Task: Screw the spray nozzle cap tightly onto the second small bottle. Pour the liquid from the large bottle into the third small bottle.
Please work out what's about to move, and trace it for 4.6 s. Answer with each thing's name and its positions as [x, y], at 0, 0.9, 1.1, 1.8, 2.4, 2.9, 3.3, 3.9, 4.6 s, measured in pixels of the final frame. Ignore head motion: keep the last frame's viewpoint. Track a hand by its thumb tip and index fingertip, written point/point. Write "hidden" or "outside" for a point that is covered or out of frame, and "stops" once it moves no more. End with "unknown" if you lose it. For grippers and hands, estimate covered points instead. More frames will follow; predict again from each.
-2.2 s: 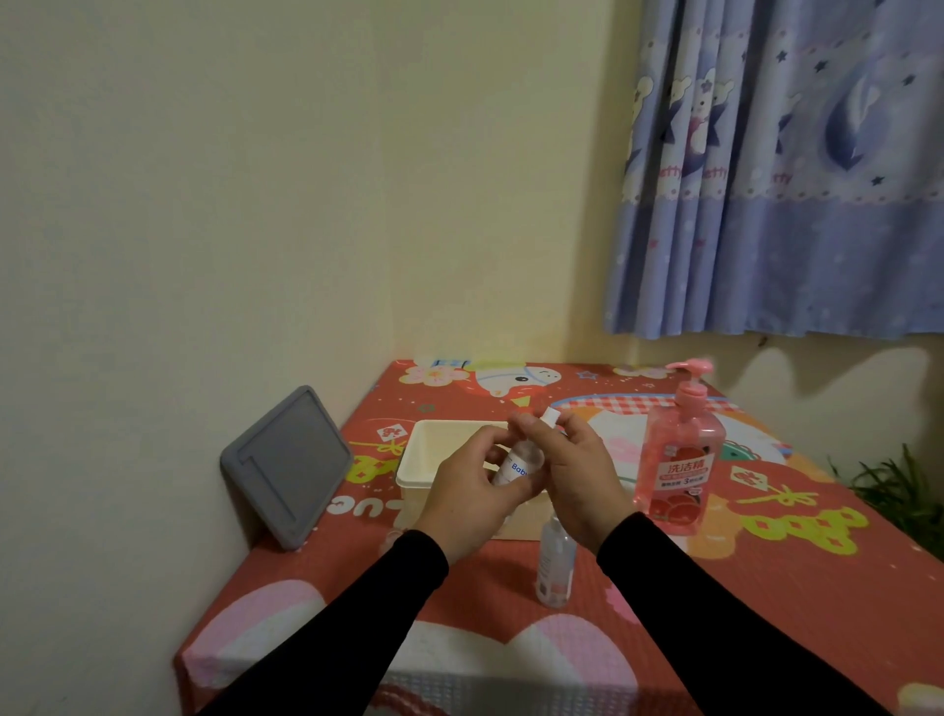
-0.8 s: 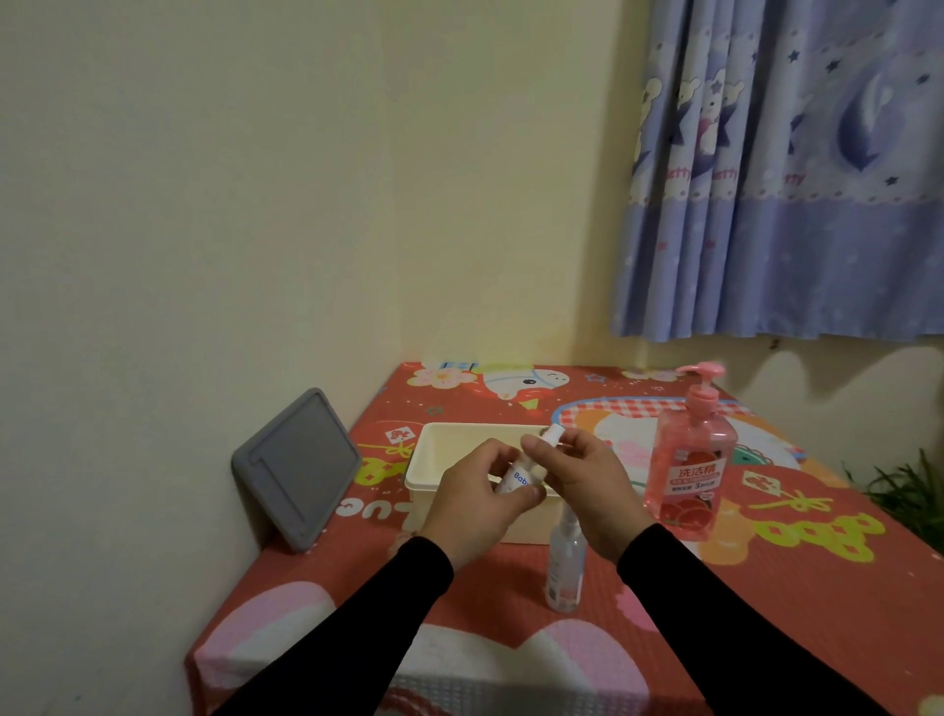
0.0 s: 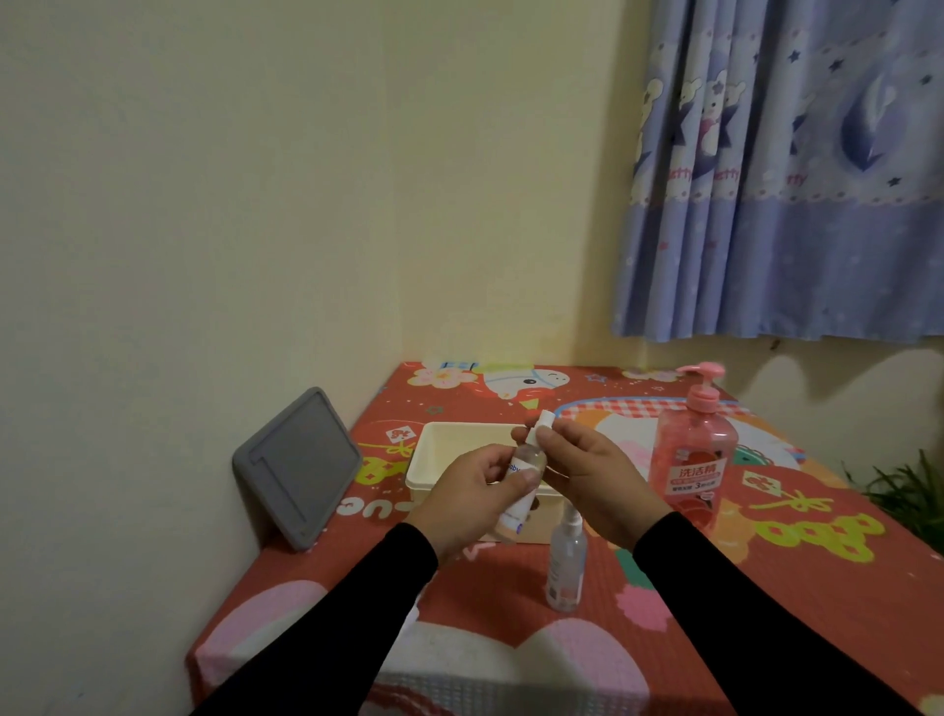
small spray bottle with white label: [521, 489] [523, 499] [522, 493] [512, 508] [500, 559] stops
white spray nozzle cap: [541, 428] [539, 427] [537, 425] [518, 453] [505, 515] [502, 518] [502, 518] [502, 518] hidden
small clear bottle: hidden hidden hidden [408, 561] [408, 561] [410, 566] [412, 570] [460, 447] [633, 378]
left hand: [536, 470]/[541, 462] [541, 477]/[549, 478] [541, 476]/[544, 478] [534, 497]/[520, 482] [515, 551]/[505, 545] [466, 519]/[464, 480] [440, 532]/[414, 499] [475, 447]/[462, 420] [650, 397]/[630, 374]
right hand: [537, 431]/[519, 432] [535, 422]/[512, 430] [529, 418]/[510, 431] [540, 437]/[532, 427] [597, 516]/[605, 462] [591, 522]/[602, 466] [578, 514]/[589, 457] [630, 413]/[647, 376] [695, 314]/[708, 319]

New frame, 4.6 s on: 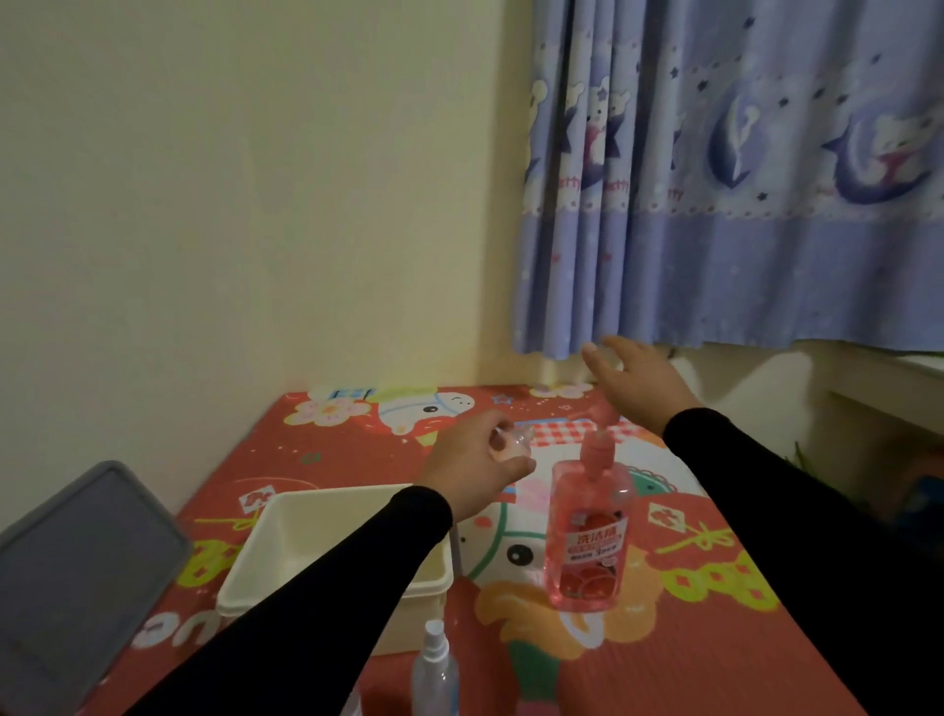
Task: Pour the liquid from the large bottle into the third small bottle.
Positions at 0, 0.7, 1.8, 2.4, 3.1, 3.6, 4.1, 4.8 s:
small clear bottle: [506, 446] [550, 438] [555, 444] [558, 445] [558, 435] [559, 432] [560, 432] [554, 445]
left hand: [535, 456]/[514, 425] [571, 439]/[569, 404] [569, 440]/[566, 413] [568, 444]/[565, 419] [572, 430]/[572, 400] [572, 427]/[572, 397] [571, 429]/[574, 400] [568, 439]/[567, 415]
right hand: [583, 349]/[599, 350] [578, 384]/[571, 398] [563, 383]/[559, 403] [568, 387]/[565, 400] [562, 358]/[563, 397] [567, 362]/[560, 403] [561, 363]/[563, 390] [566, 385]/[565, 391]

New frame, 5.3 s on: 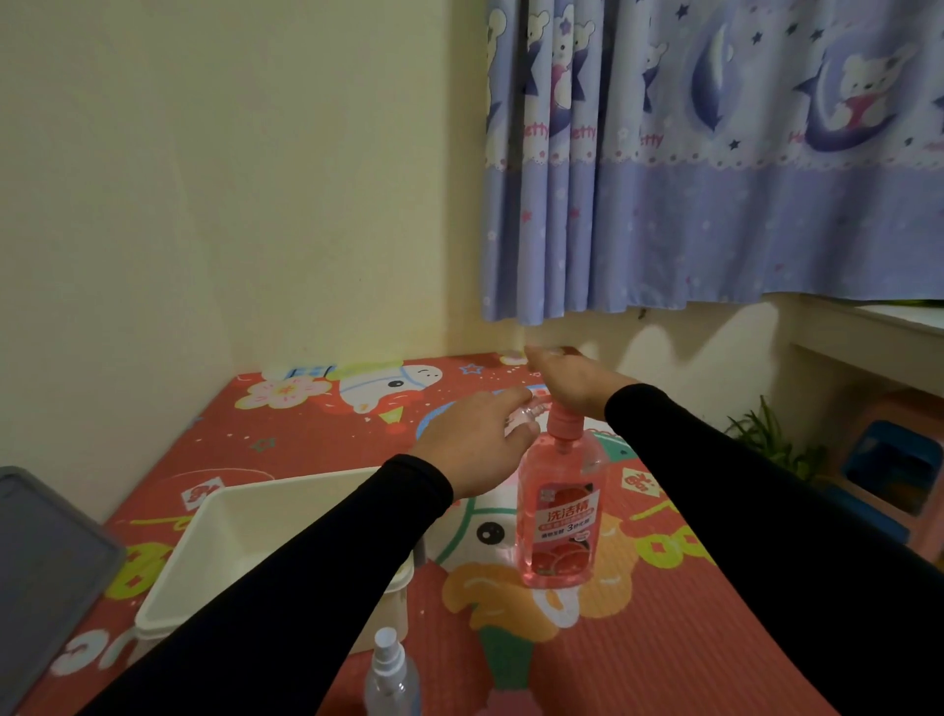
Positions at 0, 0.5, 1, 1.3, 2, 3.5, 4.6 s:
right hand: [539, 352]/[536, 359] [533, 346]/[526, 364] [529, 342]/[525, 370] [527, 316]/[525, 366] [527, 342]/[529, 369] [525, 335]/[529, 366] [533, 333]/[539, 354]

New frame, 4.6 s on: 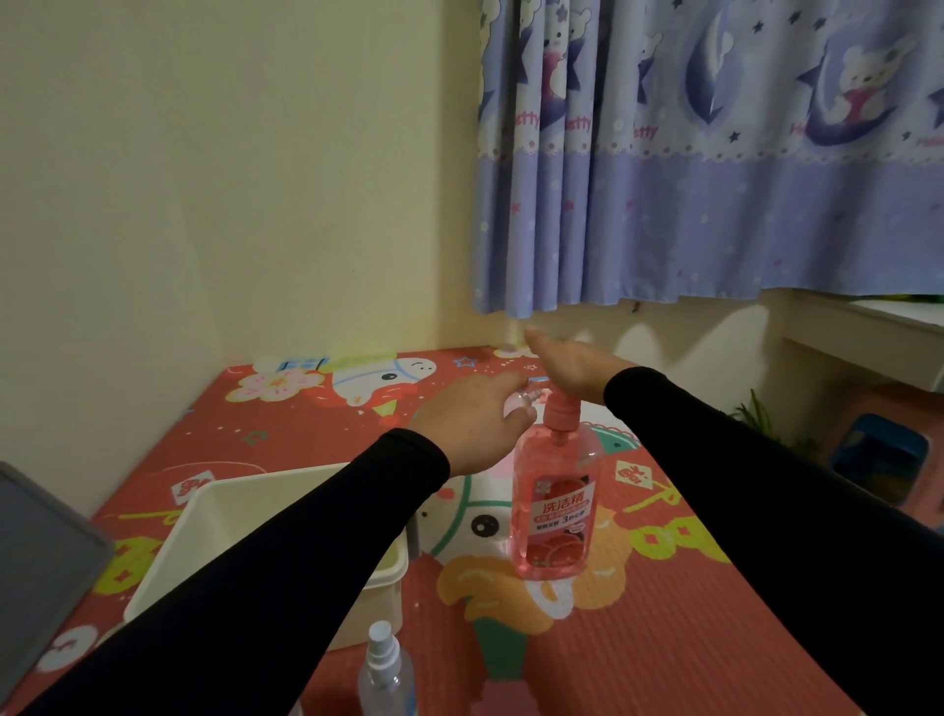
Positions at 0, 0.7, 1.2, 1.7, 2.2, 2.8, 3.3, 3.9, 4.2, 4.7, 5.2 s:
right hand: [528, 325]/[534, 346] [522, 317]/[526, 353] [524, 320]/[529, 356] [524, 320]/[525, 353] [520, 315]/[527, 356] [537, 350]/[535, 356] [521, 330]/[524, 364] [527, 339]/[523, 361] [520, 315]/[524, 357] [523, 308]/[521, 354] [523, 305]/[517, 351]

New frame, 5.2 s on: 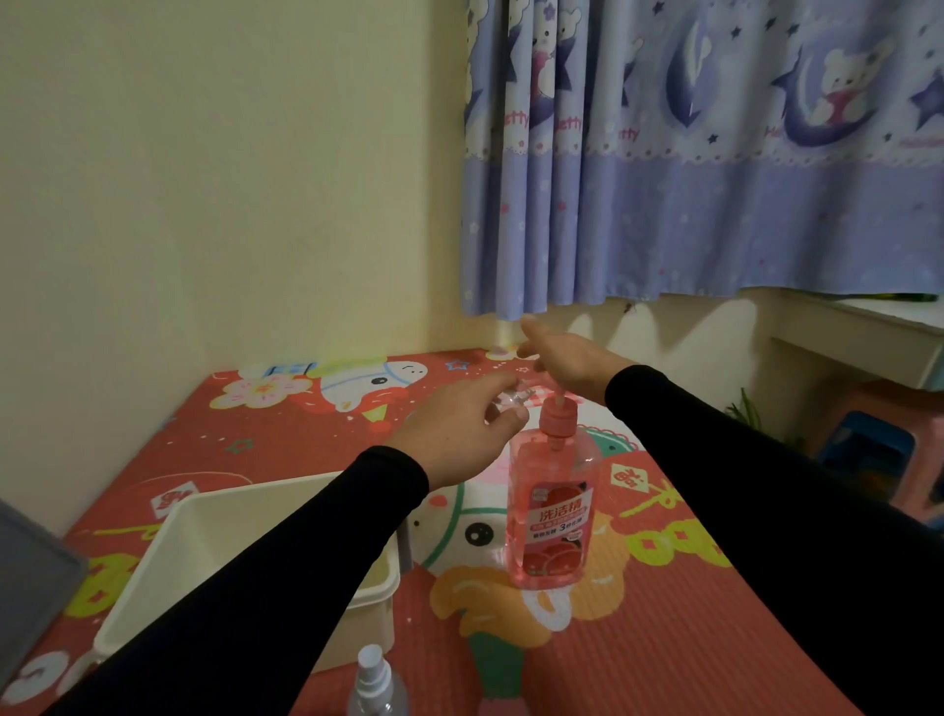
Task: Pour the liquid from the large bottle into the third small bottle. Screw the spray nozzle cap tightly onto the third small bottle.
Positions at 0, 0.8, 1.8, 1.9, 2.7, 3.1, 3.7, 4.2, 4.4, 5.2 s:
small clear bottle: [504, 404] [498, 407] [413, 427] [385, 439] outside outside outside outside outside outside
left hand: [524, 401]/[522, 374] [527, 405]/[521, 387] [446, 414]/[437, 394] [414, 418]/[404, 396] [2, 629]/[11, 579] outside outside outside outside outside/[27, 696]
right hand: [517, 308]/[511, 354] [533, 302]/[529, 347] [528, 296]/[528, 342] [516, 304]/[507, 321] outside/[80, 649] outside outside outside [18, 586]/[22, 546] outside

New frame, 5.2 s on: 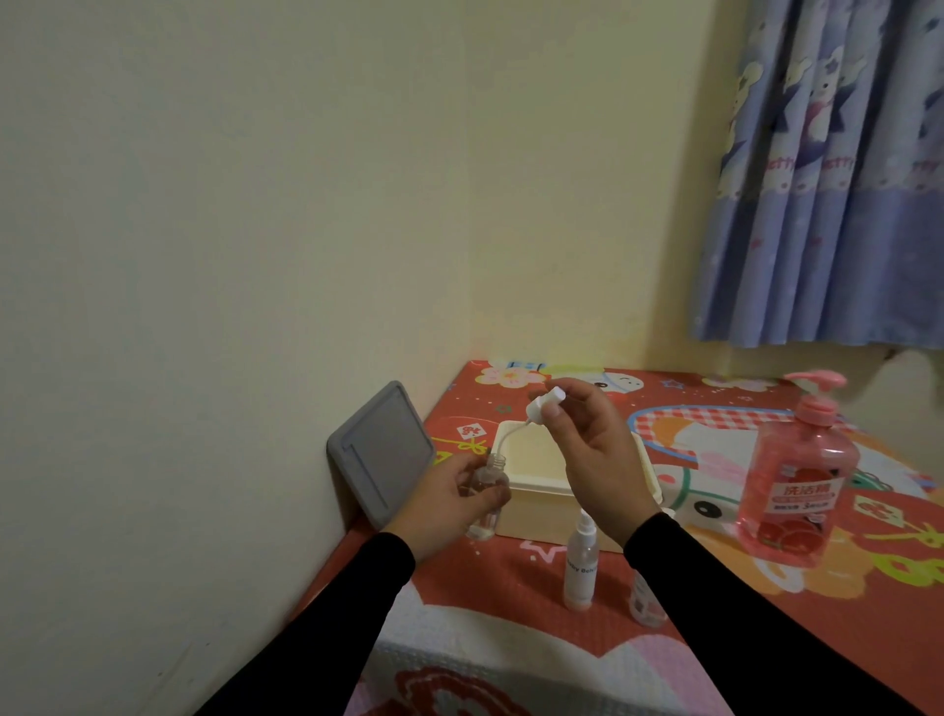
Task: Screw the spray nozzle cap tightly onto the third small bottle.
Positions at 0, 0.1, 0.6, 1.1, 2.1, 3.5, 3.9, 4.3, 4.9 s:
small clear bottle: [487, 497] [490, 496] [514, 494] [525, 491] [537, 488] [537, 481] [539, 475] [543, 474] [547, 477]
white spray nozzle cap with dip tube: [544, 404] [543, 411] [537, 435] [548, 435] [561, 426] [560, 424] [560, 420] [564, 419] [572, 421]
left hand: [509, 488]/[503, 466] [514, 489]/[506, 464] [539, 484]/[536, 471] [552, 470]/[552, 474] [561, 460]/[566, 462] [561, 457]/[565, 459] [563, 452]/[568, 450] [567, 451]/[572, 451] [570, 457]/[575, 450]
right hand: [548, 402]/[543, 387] [544, 408]/[541, 394] [542, 432]/[532, 413] [555, 431]/[536, 413] [553, 420]/[554, 396] [561, 428]/[563, 409] [560, 422]/[566, 406] stops

